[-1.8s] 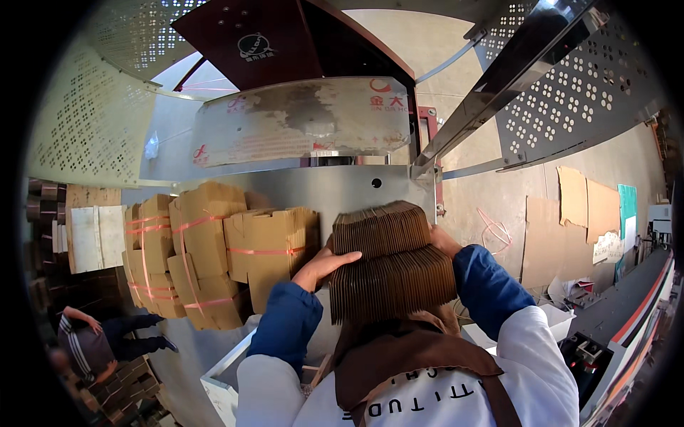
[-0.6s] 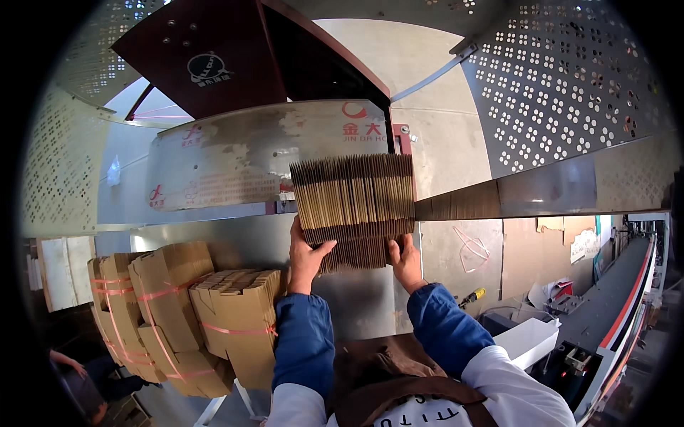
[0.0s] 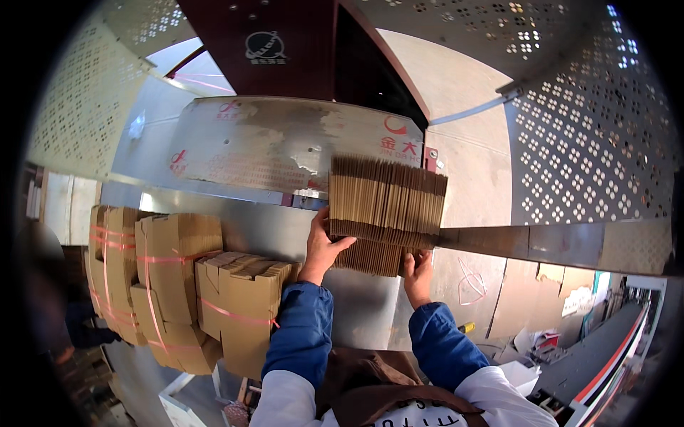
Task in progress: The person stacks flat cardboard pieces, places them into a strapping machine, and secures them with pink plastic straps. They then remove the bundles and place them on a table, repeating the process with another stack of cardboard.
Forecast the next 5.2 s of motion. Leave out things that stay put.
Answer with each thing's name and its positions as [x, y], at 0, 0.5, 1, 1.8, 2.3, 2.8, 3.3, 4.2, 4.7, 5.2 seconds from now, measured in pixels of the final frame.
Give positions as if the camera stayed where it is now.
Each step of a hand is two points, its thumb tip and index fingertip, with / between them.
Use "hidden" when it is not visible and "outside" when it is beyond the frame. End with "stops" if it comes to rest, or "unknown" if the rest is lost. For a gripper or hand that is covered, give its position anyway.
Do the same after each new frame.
stack of flat cardboard blanks: [385, 213] [387, 207] [389, 210] [388, 208] [389, 207] [387, 208] [385, 210] [357, 309] [387, 292] [383, 292]
left hand: [352, 238]/[328, 207] [355, 239]/[334, 209] [356, 237]/[334, 206] [359, 235]/[338, 202] [358, 234]/[338, 202] [357, 234]/[337, 201] [357, 231]/[337, 201] [326, 329]/[310, 300] [349, 277]/[351, 268] [241, 344]/[223, 313]
right hand: [408, 254]/[415, 249] [412, 256]/[417, 247] [413, 255]/[419, 243] [412, 254]/[418, 243] [410, 255]/[416, 244] [408, 255]/[415, 247] [407, 254]/[415, 248] [405, 317]/[408, 273] [422, 296]/[446, 273] [309, 329]/[311, 295]

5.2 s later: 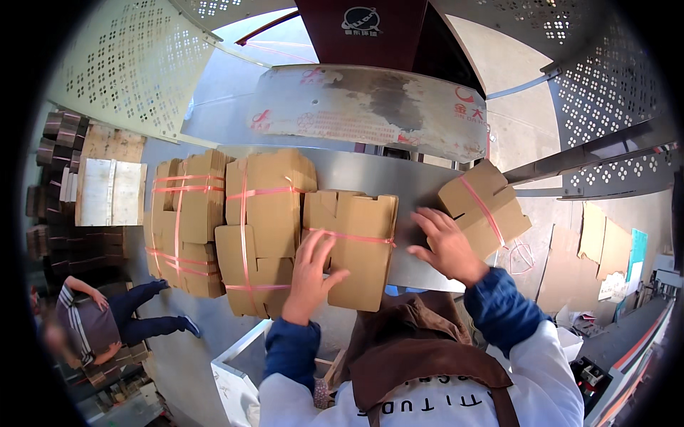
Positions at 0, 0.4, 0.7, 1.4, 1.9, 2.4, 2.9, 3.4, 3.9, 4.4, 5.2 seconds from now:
stack of flat cardboard blanks: [484, 208] [484, 219] [497, 227] [493, 234] [490, 234] [484, 232] [475, 243] [469, 241] [471, 239] [453, 227] [457, 158]
strapped cardboard bundle: [351, 246] [354, 237] [384, 218] [365, 222] [375, 225] [398, 213] [386, 207] [385, 225] [385, 232] [375, 221] [385, 126]
left hand: [343, 275]/[331, 241] [335, 277]/[364, 239] [394, 260]/[383, 209] [378, 299]/[364, 277] [399, 248]/[409, 244] [380, 205]/[379, 161] [377, 176]/[381, 179] [376, 196]/[382, 192] [354, 185]/[352, 184] [331, 226]/[342, 227] [350, 116]/[350, 123]
right hand: [419, 249]/[423, 216] [440, 233]/[445, 208] [453, 234]/[454, 215] [467, 215]/[477, 187] [482, 227]/[497, 198] [494, 231]/[523, 211] [511, 259]/[504, 255] [501, 265]/[490, 259] [506, 263]/[512, 262] [494, 242]/[497, 233] [490, 191]/[493, 195]

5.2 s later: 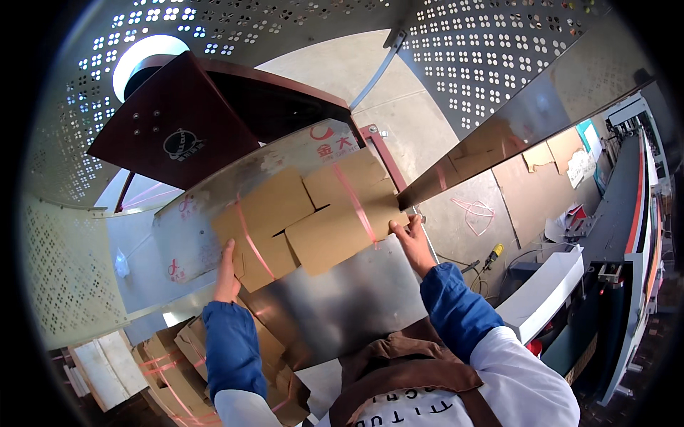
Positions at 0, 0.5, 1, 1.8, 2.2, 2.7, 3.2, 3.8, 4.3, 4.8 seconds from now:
stack of flat cardboard blanks: [344, 209] [345, 214] [351, 211] [358, 207] [357, 206] [359, 207] [358, 207] [355, 210] [353, 211] [349, 232]
strapped cardboard bundle: [262, 230] [261, 231] [266, 233] [275, 234] [276, 232] [276, 234] [277, 235] [271, 235] [267, 234] [284, 290]
left hand: [229, 243]/[236, 241] [222, 243]/[229, 241] [240, 239]/[244, 236] [239, 250]/[251, 245] [242, 248]/[253, 246] [244, 247]/[254, 249] [243, 247]/[253, 248] [238, 247]/[251, 242] [235, 253]/[245, 247] [249, 235]/[252, 235]
right hand: [392, 224]/[400, 219] [385, 232]/[395, 225] [328, 232]/[316, 204] [327, 250]/[312, 230] [328, 250]/[313, 229] [331, 250]/[316, 230] [329, 251]/[314, 230] [322, 251]/[309, 230] [320, 253]/[308, 234] [361, 285]/[362, 259]

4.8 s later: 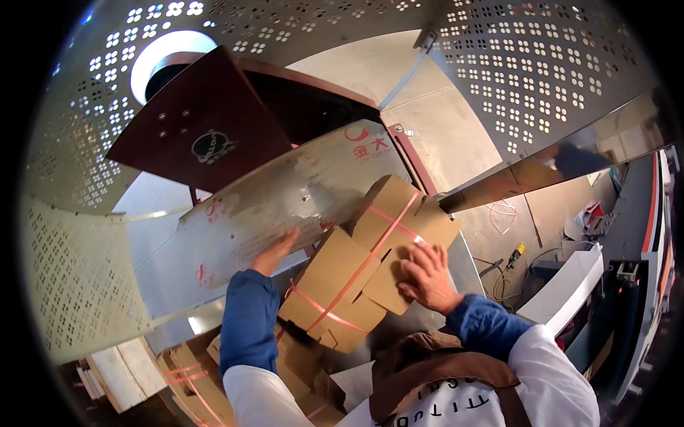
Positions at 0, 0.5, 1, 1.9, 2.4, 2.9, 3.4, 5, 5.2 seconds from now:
stack of flat cardboard blanks: [401, 235] [387, 240] [406, 215] [406, 215] [406, 215] [403, 212] [397, 208] stops
strapped cardboard bundle: [332, 292] [371, 321] [417, 298] [417, 298] [417, 298] [423, 291] [419, 293] stops
cross-strapped double cardboard bundle: [299, 379] [299, 379] [299, 379] [287, 370] [329, 317] [315, 306] [289, 311] [303, 299] [304, 300]
right hand: [406, 286]/[410, 261] [408, 297]/[420, 268] [458, 238]/[462, 213] [357, 351]/[367, 322] [437, 296]/[440, 268] [449, 212]/[449, 205] [420, 258]/[419, 229] [408, 258]/[407, 228] [407, 259]/[406, 228]

